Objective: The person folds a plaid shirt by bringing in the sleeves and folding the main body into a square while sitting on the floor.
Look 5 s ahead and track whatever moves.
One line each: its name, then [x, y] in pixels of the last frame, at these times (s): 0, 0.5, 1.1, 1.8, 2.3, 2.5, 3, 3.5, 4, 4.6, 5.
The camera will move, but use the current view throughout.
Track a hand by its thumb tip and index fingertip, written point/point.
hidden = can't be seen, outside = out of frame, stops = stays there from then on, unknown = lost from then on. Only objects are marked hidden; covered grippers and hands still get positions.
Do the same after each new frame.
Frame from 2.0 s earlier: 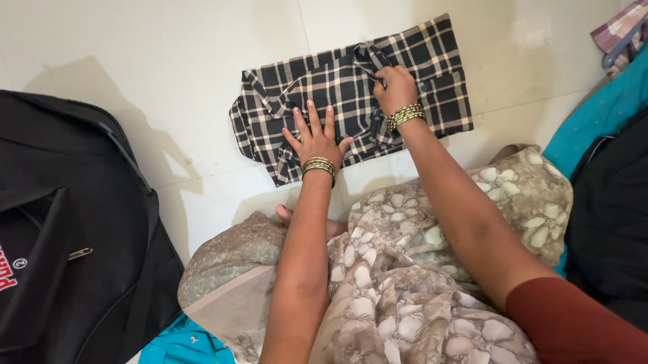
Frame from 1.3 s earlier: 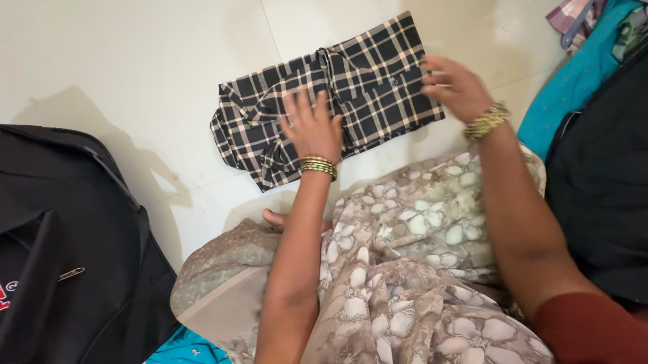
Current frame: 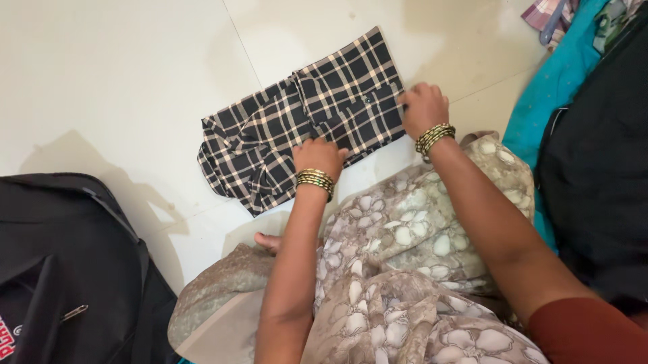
black and cream plaid shirt: [304, 121] [298, 118] [295, 112] [304, 119] [301, 117] [302, 114] [304, 117] [304, 128] [322, 117] [283, 125] [279, 133]
left hand: [348, 155]/[332, 156] [359, 119]/[333, 84] [356, 119]/[334, 85] [311, 72]/[272, 67] [297, 69]/[289, 73] [319, 76]/[290, 62] [342, 99]/[322, 70] [266, 167]/[244, 138] [260, 169]/[236, 160] [260, 162]/[249, 155] [252, 156]/[252, 168]
right hand: [412, 111]/[401, 104] [364, 104]/[379, 67] [342, 51]/[358, 11] [405, 45]/[417, 28] [387, 53]/[399, 34] [388, 53]/[394, 29] [344, 85]/[350, 51] [386, 93]/[403, 93] [389, 95]/[394, 89] [250, 152]/[261, 141] [301, 190]/[296, 170]

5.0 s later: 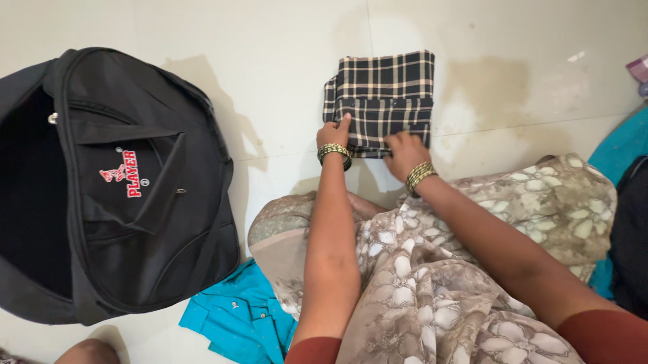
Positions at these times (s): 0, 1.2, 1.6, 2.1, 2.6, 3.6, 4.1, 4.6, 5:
black and cream plaid shirt: [383, 104] [400, 110] [403, 116] [405, 118] [401, 122] [406, 125] [401, 122] [406, 124] [411, 118]
left hand: [348, 118]/[339, 131] [339, 133]/[337, 124] [357, 147]/[354, 145] [364, 149]/[356, 155] [361, 156]/[351, 158] [406, 158]/[398, 127] [409, 153]/[400, 126] [434, 133]/[415, 105] [401, 73]/[380, 50]
right hand: [386, 160]/[388, 141] [439, 146]/[448, 140] [441, 145]/[445, 143] [441, 146]/[444, 149] [435, 158]/[440, 156] [399, 138]/[418, 115] [411, 90]/[431, 69] [411, 141]/[420, 115] [409, 128]/[419, 105]

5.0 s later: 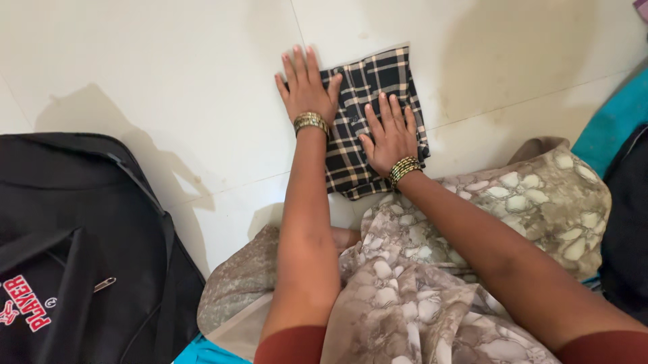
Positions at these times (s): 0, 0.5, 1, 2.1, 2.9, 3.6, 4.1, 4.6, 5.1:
black and cream plaid shirt: [362, 123] [360, 114] [359, 109] [358, 106] [359, 99] [359, 99] [361, 100] [359, 101] [357, 96]
left hand: [339, 73]/[308, 47] [376, 156]/[357, 125] [350, 92]/[329, 65] [359, 124]/[346, 95] [335, 80]/[311, 54] [356, 114]/[341, 82] [325, 62]/[295, 41] [365, 121]/[353, 89] [369, 123]/[353, 89]
right hand: [363, 136]/[369, 106] [370, 123]/[373, 95] [367, 121]/[370, 91] [367, 117]/[369, 86] [369, 110]/[368, 79] [367, 110]/[369, 80] [367, 109]/[369, 80] [369, 121]/[373, 89] [350, 63]/[358, 22]

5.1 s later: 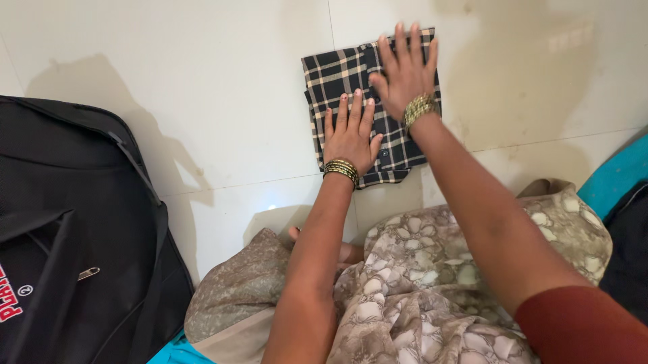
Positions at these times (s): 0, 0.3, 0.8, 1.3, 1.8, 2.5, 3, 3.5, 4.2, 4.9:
black and cream plaid shirt: [372, 106] [371, 107] [366, 116] [358, 124] [359, 140] [383, 182] [347, 114] [361, 144] [374, 153] [372, 148]
left hand: [379, 135]/[368, 98] [380, 131]/[368, 96] [361, 130]/[328, 113] [331, 162]/[314, 147] [322, 165]/[312, 167] [300, 169]/[309, 166] [329, 154]/[319, 141] [364, 204]/[351, 191] [359, 151]/[363, 133] [370, 151]/[355, 143]
right hand: [370, 73]/[384, 35] [382, 61]/[397, 27] [400, 137]/[415, 107] [402, 147]/[404, 131] [401, 154]/[409, 129] [454, 157]/[446, 159] [394, 163]/[396, 136] [403, 182]/[406, 174] [388, 149]/[372, 135] [388, 155]/[388, 145]

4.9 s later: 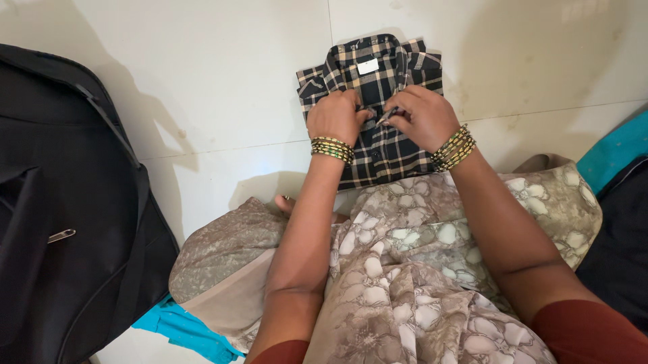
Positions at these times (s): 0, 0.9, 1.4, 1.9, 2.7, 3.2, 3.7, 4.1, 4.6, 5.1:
black and cream plaid shirt: [373, 113] [371, 102] [371, 99] [368, 95] [371, 105] [368, 100] [367, 101] [368, 98] [370, 94] [369, 91]
left hand: [370, 117]/[354, 108] [385, 109]/[381, 102] [375, 116]/[374, 108] [382, 122]/[375, 114] [371, 117]/[373, 116] [351, 115]/[344, 93] [327, 77]/[299, 45] [366, 148]/[349, 118] [353, 113]/[340, 80] [322, 66]/[295, 38]
right hand: [388, 121]/[390, 110] [392, 107]/[390, 72] [383, 130]/[386, 103] [399, 82]/[414, 41] [396, 118]/[425, 93] [360, 123]/[364, 86] [358, 124]/[364, 86] [363, 117]/[366, 84] stops

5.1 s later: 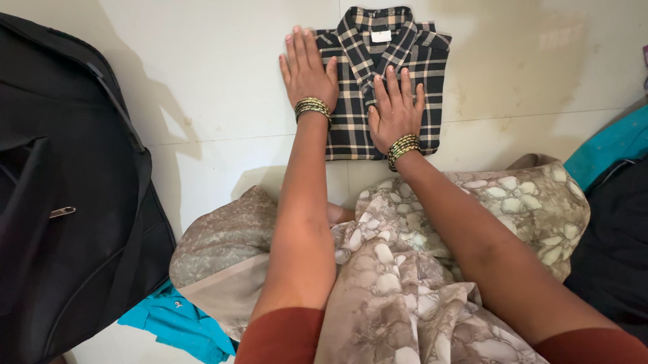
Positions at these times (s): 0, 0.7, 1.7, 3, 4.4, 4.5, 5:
black and cream plaid shirt: [379, 86] [380, 92] [372, 81] [366, 86] [369, 96] stops
left hand: [334, 58]/[309, 30] [322, 54]/[310, 52] [293, 68]/[298, 90] [360, 125]/[340, 94] [327, 104]/[297, 85] [321, 111]/[290, 95] [362, 125]/[347, 94]
right hand: [374, 111]/[378, 77] [430, 71]/[438, 57] [444, 60]/[454, 44] [369, 133]/[384, 102] [412, 89]/[442, 64] [415, 97]/[444, 73] [367, 130]/[375, 100]

